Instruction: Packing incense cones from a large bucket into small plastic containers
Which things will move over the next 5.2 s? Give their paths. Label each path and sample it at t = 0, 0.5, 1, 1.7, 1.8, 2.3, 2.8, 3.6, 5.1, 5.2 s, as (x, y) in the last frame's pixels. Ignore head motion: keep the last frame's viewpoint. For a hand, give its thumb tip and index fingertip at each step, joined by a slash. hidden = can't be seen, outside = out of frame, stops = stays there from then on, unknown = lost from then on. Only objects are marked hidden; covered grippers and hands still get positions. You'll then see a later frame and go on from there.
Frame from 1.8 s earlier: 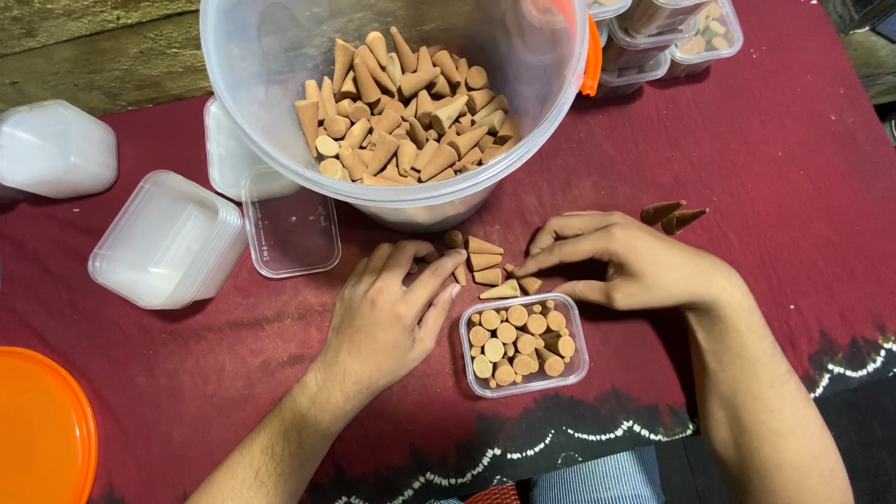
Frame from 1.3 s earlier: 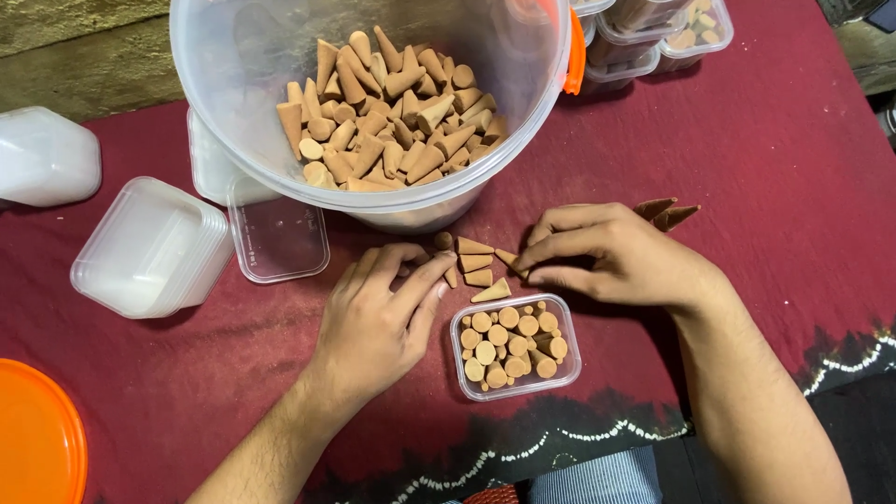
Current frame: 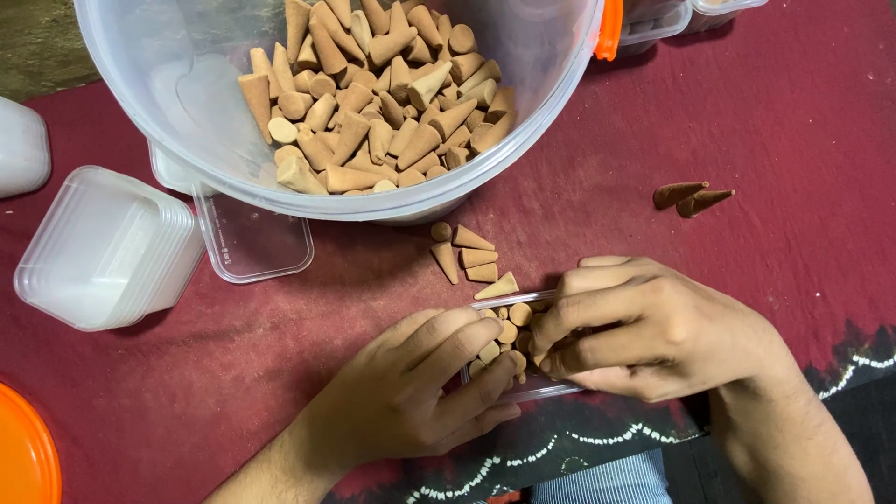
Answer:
tan incense cone: (477, 258) (477, 258) (477, 258) (482, 266) (481, 267) (493, 269) (562, 256) (563, 348) (573, 333) (572, 330)
tan incense cone: (444, 260) (444, 260) (444, 260) (459, 279) (458, 279) (446, 260) hidden hidden (500, 355) (503, 350)
left hand: (526, 412)/(514, 358) (526, 424)/(513, 365) (445, 289)/(456, 254) (449, 285)/(465, 266) (450, 285)/(464, 264) (445, 294)/(478, 270) (447, 285)/(461, 267) (448, 287)/(457, 267) (502, 386)/(498, 359) (513, 380)/(500, 359)
right hand: (555, 378)/(564, 373) (538, 378)/(585, 368) (512, 266)/(496, 243) (507, 271)/(492, 260) (506, 275)/(490, 262) (502, 280)/(481, 263) (561, 275)/(563, 233) (563, 372)/(577, 356) (593, 351)/(592, 333) (591, 350)/(590, 333)

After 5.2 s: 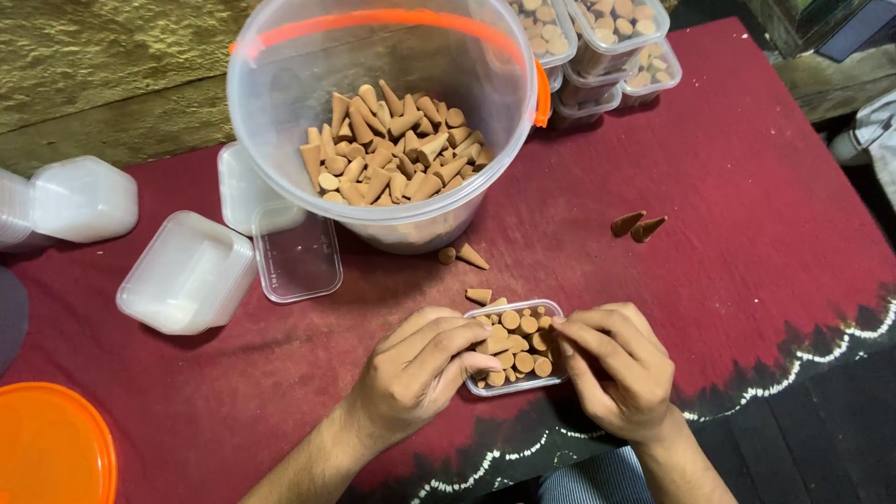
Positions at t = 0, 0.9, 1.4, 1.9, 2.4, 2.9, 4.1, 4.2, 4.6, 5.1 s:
tan incense cone: (546, 323) hidden hidden (573, 353) (563, 362) (563, 366) (525, 373) stops
left hand: (499, 354)/(488, 336) (504, 340)/(538, 330) (505, 367)/(513, 329) (529, 400)/(515, 345) (518, 373)/(501, 339) (508, 351)/(508, 348) (495, 372)/(490, 328) (492, 370)/(490, 330) (495, 380)/(489, 323) (503, 391)/(481, 303)
right hand: (562, 339)/(560, 325) (545, 349)/(546, 336) (556, 369)/(560, 347) (571, 364)/(581, 355) (564, 375)/(572, 364) (563, 376)/(572, 366) (529, 387)/(533, 376) (522, 384)/(537, 378) (512, 394)/(533, 379) (512, 399)/(533, 368)

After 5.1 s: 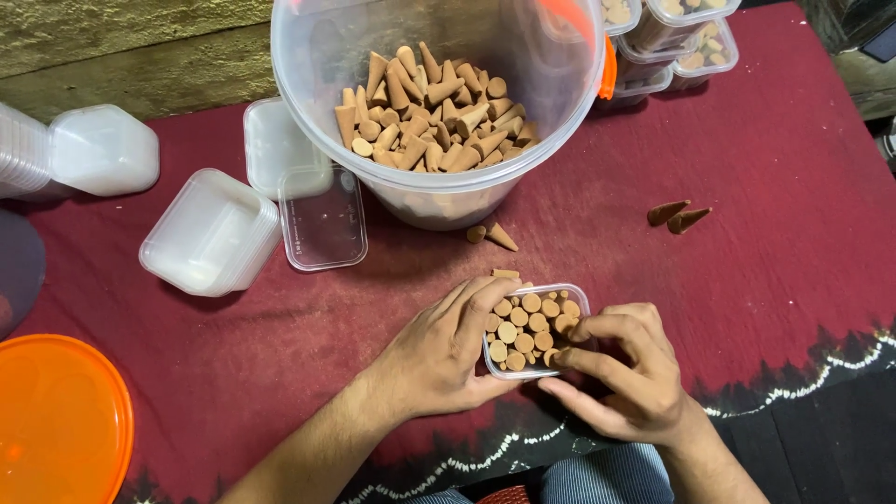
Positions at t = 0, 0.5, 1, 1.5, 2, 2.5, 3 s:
small clear plastic container of incense cones: (533, 330) (538, 331) (533, 340) (535, 350) stops
clear rectangular plastic lid: (323, 218) (323, 218) (323, 218) (323, 218) (326, 210) (324, 207) (461, 381)
left hand: (531, 377)/(517, 286) (555, 370)/(527, 285) (555, 387)/(536, 295) (486, 359)/(458, 296) (372, 257)/(355, 262) (376, 239)/(334, 242) (468, 470)/(461, 413)
right hand: (539, 385)/(564, 356) (566, 369)/(569, 356) (576, 351)/(580, 323) (605, 349)/(605, 331) (618, 349)/(616, 341) (628, 344)/(622, 343) (627, 414)/(647, 407)

